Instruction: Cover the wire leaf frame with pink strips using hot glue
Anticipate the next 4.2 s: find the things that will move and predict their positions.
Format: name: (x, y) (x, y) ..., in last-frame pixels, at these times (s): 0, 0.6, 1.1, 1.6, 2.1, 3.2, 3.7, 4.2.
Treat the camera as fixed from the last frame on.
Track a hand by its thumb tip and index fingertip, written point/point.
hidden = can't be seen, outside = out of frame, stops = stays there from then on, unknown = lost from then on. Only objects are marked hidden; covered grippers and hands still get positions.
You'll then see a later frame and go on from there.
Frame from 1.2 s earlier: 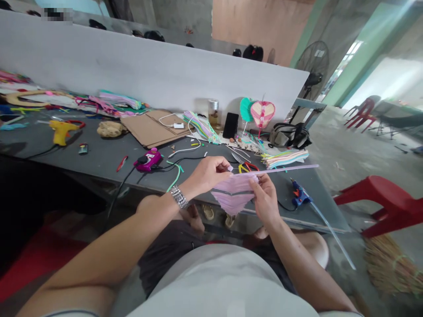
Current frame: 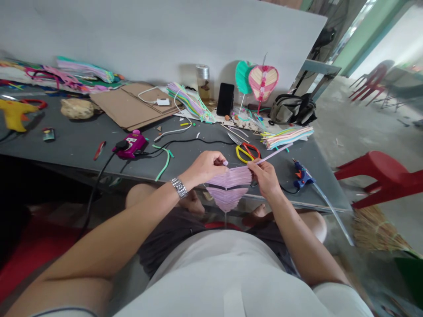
pink wire-frame leaf: (227, 187) (228, 186) (229, 187) (229, 187) (229, 188) (230, 188) (231, 189) (237, 188)
pink pipe-cleaner strip: (262, 160) (266, 161) (270, 160) (268, 161) (277, 162) (274, 158) (263, 162) (273, 154)
left hand: (227, 170)/(226, 167) (230, 168)/(232, 167) (244, 167)/(242, 171) (243, 169)/(243, 171) (244, 168)/(244, 171) (245, 169)/(248, 172) (246, 170)/(247, 173) (256, 164)/(257, 167)
right hand: (246, 161)/(249, 167) (246, 163)/(251, 170) (249, 164)/(252, 170) (251, 164)/(253, 171) (248, 173)/(248, 173) (252, 168)/(252, 171) unknown

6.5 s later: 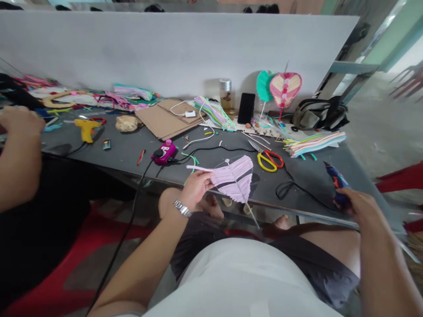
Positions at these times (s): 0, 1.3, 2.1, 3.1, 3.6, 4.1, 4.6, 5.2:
pink wire-frame leaf: (235, 180) (240, 189) (238, 190) (238, 188) (237, 189) (238, 188) (239, 184) (242, 186)
pink pipe-cleaner strip: (201, 168) (207, 175) (206, 177) (204, 179) (206, 178) (208, 178) (204, 179) (210, 176)
blue hot glue gun: (338, 183) (245, 180) (241, 181) (241, 183) (242, 183) (243, 183) (309, 180) (327, 184)
left hand: (216, 173)/(214, 171) (221, 178)/(220, 177) stops
right hand: (335, 183)/(338, 193) (240, 189)/(243, 196) (236, 189)/(241, 193) (237, 190)/(240, 194) (238, 191)/(243, 196) (237, 190)/(242, 192) (292, 188)/(299, 189) (297, 187)/(299, 182)

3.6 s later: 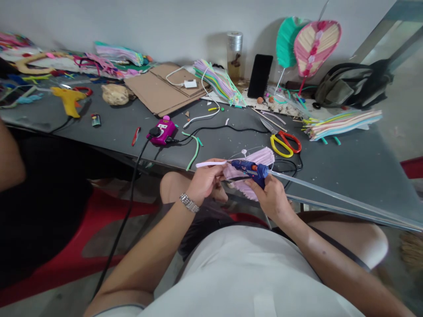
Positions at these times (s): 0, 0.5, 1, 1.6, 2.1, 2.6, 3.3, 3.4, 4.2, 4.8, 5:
pink wire-frame leaf: (249, 177) (249, 177) (250, 172) (254, 174) (256, 166) (249, 175) (249, 176) (248, 176) (249, 178) (243, 179) (237, 174)
pink pipe-cleaner strip: (211, 164) (215, 163) (210, 164) (216, 161) (245, 171) (257, 167) (257, 164) (256, 164) (259, 161) (248, 162) (236, 153)
blue hot glue gun: (254, 170) (255, 169) (332, 169) (356, 175) (355, 179) stops
left hand: (230, 166)/(226, 163) (231, 166)/(227, 163) (229, 166)/(225, 163) (232, 166)/(228, 163) (231, 166)/(228, 165) (232, 165)/(230, 165) (229, 166)/(231, 167) (227, 167)/(230, 168) (228, 169)/(228, 172) (217, 175)/(216, 178) (213, 176)/(211, 179)
right hand: (248, 179)/(253, 184) (249, 178)/(252, 180) (314, 179)/(320, 179) (322, 178)/(323, 172) (229, 165)/(228, 170) (242, 165)/(242, 169) (243, 165)/(243, 168) (243, 165)/(243, 168) (258, 160)/(258, 166) (287, 147)/(287, 141) (279, 136)/(283, 134)

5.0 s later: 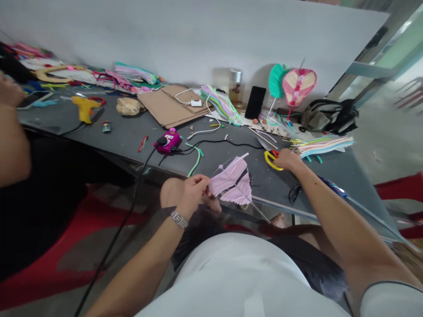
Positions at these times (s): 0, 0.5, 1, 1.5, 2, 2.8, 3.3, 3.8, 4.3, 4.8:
pink wire-frame leaf: (233, 182) (235, 177) (239, 178) (240, 178) (240, 178) (237, 180) (239, 184) (248, 186) (248, 188) (243, 176)
pink pipe-cleaner strip: (233, 164) (228, 162) (231, 164) (230, 162) (232, 160) (226, 159) stops
red and yellow scissors: (271, 157) (270, 196) (249, 202) (246, 207) (247, 207) (273, 172) (269, 174) (275, 174) stops
left hand: (211, 183)/(210, 186) (215, 183)/(214, 186) (220, 184)/(218, 186) (222, 186)/(219, 188) (223, 184)/(220, 187) (218, 187)/(217, 188) (214, 179)/(215, 181) (226, 174)/(226, 176) (223, 176)/(225, 178) (222, 168)/(219, 171)
right hand: (271, 153)/(274, 151) (264, 218)/(266, 208) (254, 213)/(260, 208) (250, 219)/(258, 215) (248, 220)/(258, 217) (272, 178)/(281, 183) (266, 165)/(263, 161) (267, 164)/(269, 169) (266, 166)/(268, 170) (253, 207)/(254, 208)

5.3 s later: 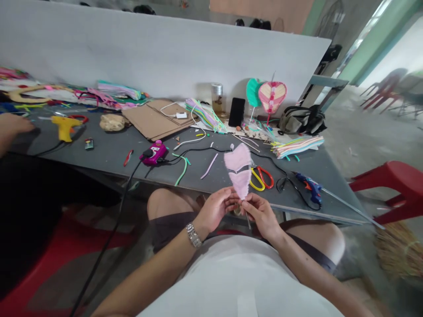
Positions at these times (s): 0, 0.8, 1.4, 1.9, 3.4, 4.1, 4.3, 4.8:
pink wire-frame leaf: (239, 170) (216, 170) (156, 162) (194, 171) (232, 181) (227, 179) (231, 179) (233, 183)
pink pipe-cleaner strip: (210, 166) (210, 166) (201, 172) (215, 159) (232, 183) (235, 183) (239, 183) (239, 189)
left hand: (234, 191)/(236, 192) (223, 182)/(227, 184) (168, 170)/(166, 168) (199, 180)/(195, 174) (234, 182)/(232, 179) (234, 183)/(228, 178) (238, 183)/(231, 177) (241, 188)/(235, 181)
right hand: (242, 202)/(243, 205) (227, 214)/(231, 215) (208, 168)/(207, 171) (231, 163)/(228, 163) (250, 189)/(239, 188) (256, 191)/(256, 188) (255, 189)/(255, 188) (256, 184)/(256, 190)

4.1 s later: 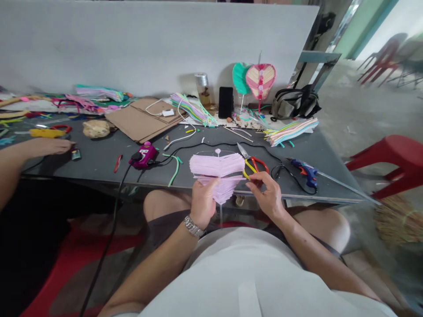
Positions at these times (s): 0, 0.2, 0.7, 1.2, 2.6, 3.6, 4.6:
pink wire-frame leaf: (217, 174) (221, 174) (222, 178) (232, 183) (246, 186) (249, 185) (245, 174)
pink pipe-cleaner strip: (221, 179) (226, 178) (225, 186) (234, 200) (245, 225) (249, 208) (245, 193)
left hand: (225, 177)/(219, 173) (228, 178)/(222, 172) (231, 183)/(225, 175) (237, 188)/(233, 177) (247, 197)/(245, 187) (240, 189)/(239, 189) (233, 171)/(229, 175)
right hand: (249, 183)/(249, 180) (248, 181)/(248, 179) (248, 176)/(249, 181) (255, 184)/(257, 190) (252, 199)/(251, 191) (248, 196)/(247, 191) (264, 188)/(261, 188)

